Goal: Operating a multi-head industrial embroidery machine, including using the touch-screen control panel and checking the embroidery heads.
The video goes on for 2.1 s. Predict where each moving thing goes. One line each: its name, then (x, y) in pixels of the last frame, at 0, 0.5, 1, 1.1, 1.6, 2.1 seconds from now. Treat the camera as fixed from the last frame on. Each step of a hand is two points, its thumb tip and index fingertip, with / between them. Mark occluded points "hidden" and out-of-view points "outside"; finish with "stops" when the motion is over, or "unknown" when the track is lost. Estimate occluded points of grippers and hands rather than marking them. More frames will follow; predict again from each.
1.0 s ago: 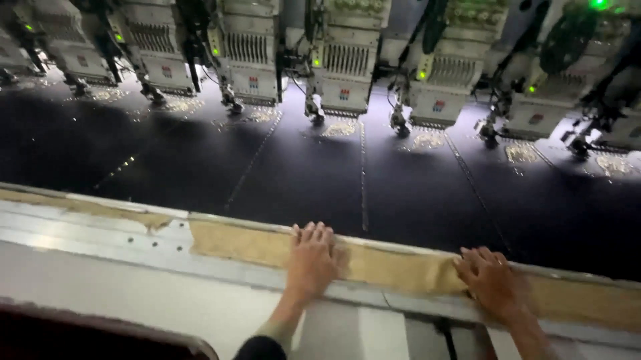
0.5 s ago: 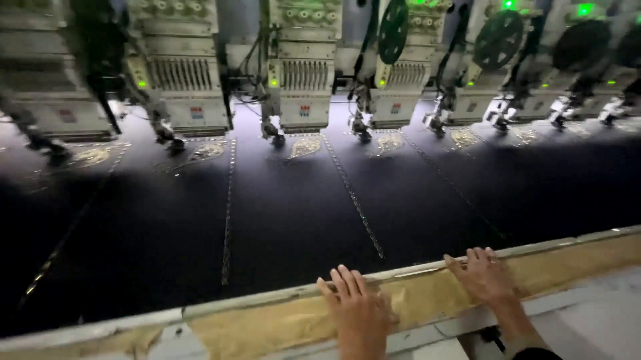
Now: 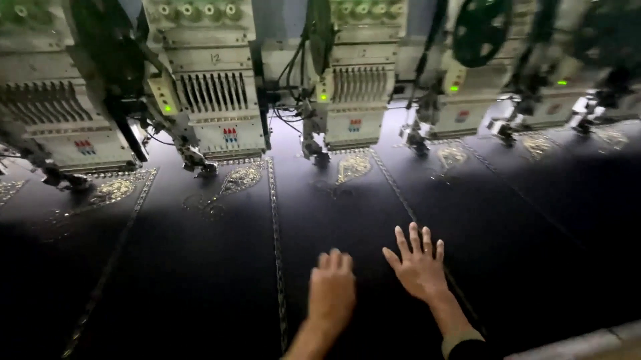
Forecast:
left hand: (353, 279)/(348, 266) (338, 166)/(335, 159) (339, 165)/(344, 162) (348, 165)/(351, 163) (340, 156)/(338, 155) (279, 174)/(275, 168)
right hand: (385, 256)/(398, 232) (362, 189)/(377, 175) (362, 188)/(378, 172) (363, 188)/(379, 173) (376, 198)/(390, 180) (320, 204)/(324, 189)

